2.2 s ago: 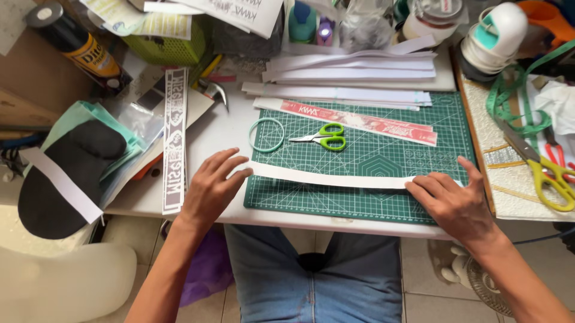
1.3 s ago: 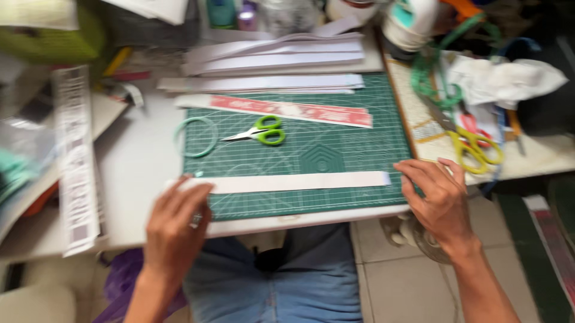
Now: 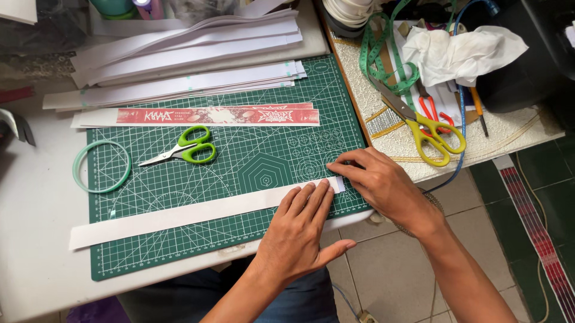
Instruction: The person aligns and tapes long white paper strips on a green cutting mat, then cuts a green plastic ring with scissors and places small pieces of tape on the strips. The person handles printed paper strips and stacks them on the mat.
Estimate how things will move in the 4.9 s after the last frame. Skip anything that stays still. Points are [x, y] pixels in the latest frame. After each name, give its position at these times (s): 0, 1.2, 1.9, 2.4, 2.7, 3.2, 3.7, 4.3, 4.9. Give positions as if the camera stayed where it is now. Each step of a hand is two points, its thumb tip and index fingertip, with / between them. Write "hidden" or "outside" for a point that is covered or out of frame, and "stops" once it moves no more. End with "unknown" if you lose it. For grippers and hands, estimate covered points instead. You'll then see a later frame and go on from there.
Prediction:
left hand: [354, 245]/[324, 189] [358, 244]/[328, 190] [360, 245]/[327, 189] [362, 245]/[332, 189] [365, 247]/[334, 192] [369, 247]/[336, 191] [371, 248]/[336, 192] unknown
right hand: [350, 182]/[333, 165] [346, 181]/[337, 170] [361, 203]/[343, 189] [367, 210]/[352, 194] [359, 210]/[353, 198] [355, 197]/[355, 187] [352, 191]/[352, 183] [351, 190]/[352, 184] [362, 193]/[357, 180]

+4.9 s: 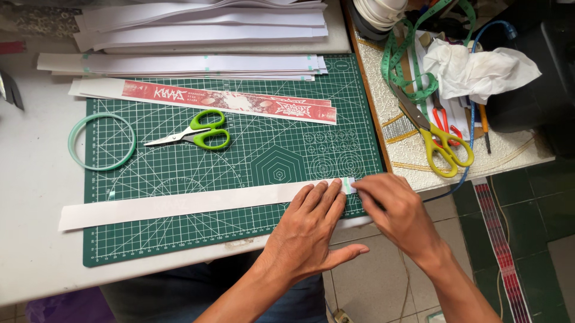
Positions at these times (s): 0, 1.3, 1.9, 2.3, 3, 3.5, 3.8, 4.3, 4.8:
left hand: [368, 251]/[336, 193] [375, 226]/[349, 188] [265, 251]/[241, 198] [274, 260]/[245, 200] [277, 259]/[250, 198] [277, 270]/[242, 204] [275, 269]/[243, 204] [277, 268]/[250, 202] [280, 269]/[253, 201]
right hand: [361, 196]/[358, 183] [375, 198]/[362, 168] [292, 200]/[277, 180] [272, 196]/[259, 180] [273, 190]/[263, 180] [279, 211]/[266, 199] [296, 209]/[269, 192] [284, 222]/[269, 209] [270, 202]/[272, 197]

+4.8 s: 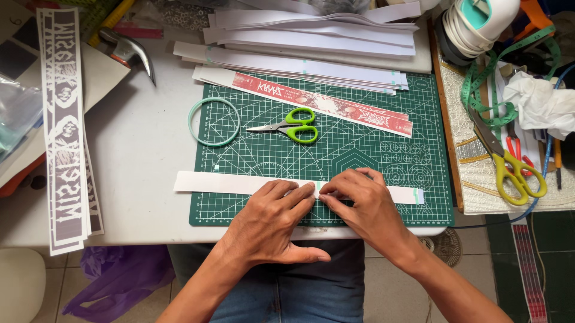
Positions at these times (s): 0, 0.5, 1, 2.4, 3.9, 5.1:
left hand: [330, 262]/[308, 196] [329, 261]/[306, 197] [326, 268]/[310, 197] [265, 251]/[235, 183] [262, 247]/[232, 176] [260, 253]/[230, 182]
right hand: [323, 199]/[325, 196] [321, 196]/[323, 190] [331, 201]/[324, 190] [256, 183]/[243, 166] [267, 184]/[246, 166] [274, 202]/[253, 181]

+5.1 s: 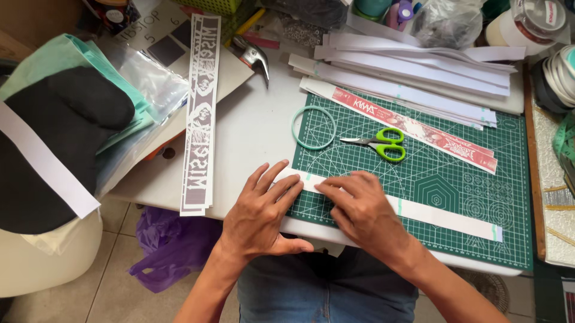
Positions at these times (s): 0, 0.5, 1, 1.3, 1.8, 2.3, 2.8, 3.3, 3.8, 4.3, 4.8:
long white paper strip: [392, 205] [392, 205] [392, 205] [392, 205] [392, 205] [392, 205] [392, 205] [351, 196] [346, 189] [342, 193] [385, 213]
small piece of green tape: [307, 177] [307, 177] [307, 177] [309, 180] [309, 180] [309, 180] [291, 174] [274, 168] [257, 162] [273, 152] hidden
small piece of green tape: [494, 232] [494, 232] [494, 232] [494, 232] [494, 232] [494, 232] [494, 232] [489, 231] [483, 229] hidden hidden
small piece of green tape: [400, 206] [400, 206] [400, 206] [400, 206] [400, 206] [400, 206] [400, 206] [384, 201] [369, 196] [350, 197] hidden
left hand: [316, 253]/[295, 182] [315, 255]/[296, 184] [317, 253]/[297, 186] [318, 252]/[301, 185] [320, 253]/[301, 185] [317, 257]/[299, 186] [317, 254]/[299, 190] [257, 233]/[261, 184] [246, 227]/[250, 169] [299, 211]/[307, 193] [345, 203]/[342, 197]
right hand: [333, 209]/[319, 185] [326, 214]/[313, 191] [320, 217]/[308, 195] [309, 197]/[313, 191] [309, 186]/[314, 182] [308, 184]/[313, 176] [311, 184]/[310, 177] [278, 195]/[280, 185] [412, 241]/[419, 224] [431, 257]/[426, 239] [488, 261]/[503, 232]

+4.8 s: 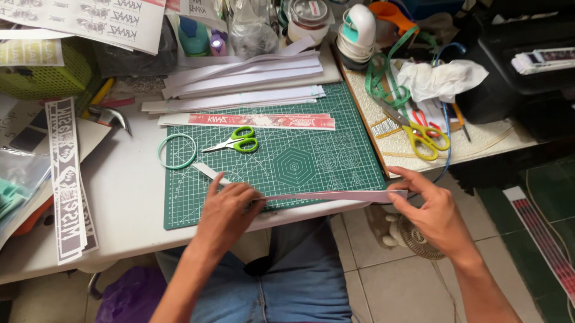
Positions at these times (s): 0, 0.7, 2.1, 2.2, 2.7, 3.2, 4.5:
long white paper strip: [301, 196] [281, 180] [281, 181] [277, 180] [264, 164] [242, 159] [242, 122]
left hand: [264, 203]/[260, 199] [171, 188]/[164, 175] [172, 193]/[163, 189] [170, 188]/[167, 184] [152, 133]/[146, 123] [135, 124]/[131, 116] [129, 111]/[124, 106]
right hand: [393, 196]/[393, 168] [383, 177]/[382, 161] [373, 194]/[373, 174] [374, 190]/[375, 170] [308, 179]/[294, 161] [303, 191]/[299, 175] [326, 125]/[321, 105]

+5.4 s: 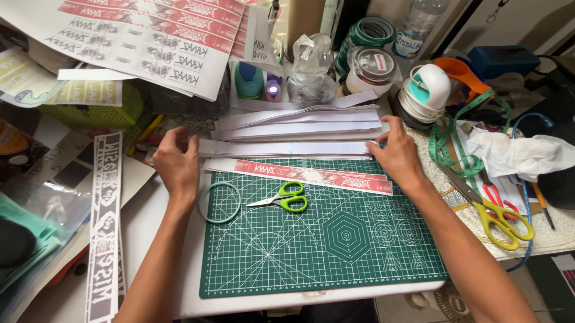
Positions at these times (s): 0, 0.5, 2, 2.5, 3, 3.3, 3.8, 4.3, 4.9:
red printed paper strip: [298, 173] [292, 174] [311, 246] [303, 244] [296, 248] [308, 250] [315, 250] [306, 250] [295, 252]
left hand: [196, 130]/[185, 123] [291, 213]/[287, 191] [222, 241]/[216, 220] [252, 292]/[234, 254] [241, 289]/[227, 257] [250, 286]/[235, 257] [257, 288]/[242, 258] [250, 288]/[234, 259] [238, 292]/[224, 261]
right hand: [364, 141]/[383, 112] [351, 188]/[355, 170] [390, 226]/[391, 208] [393, 263]/[398, 241] [400, 267]/[396, 247] [410, 266]/[404, 250] [421, 270]/[414, 255] [412, 268]/[405, 251] [404, 272]/[396, 253]

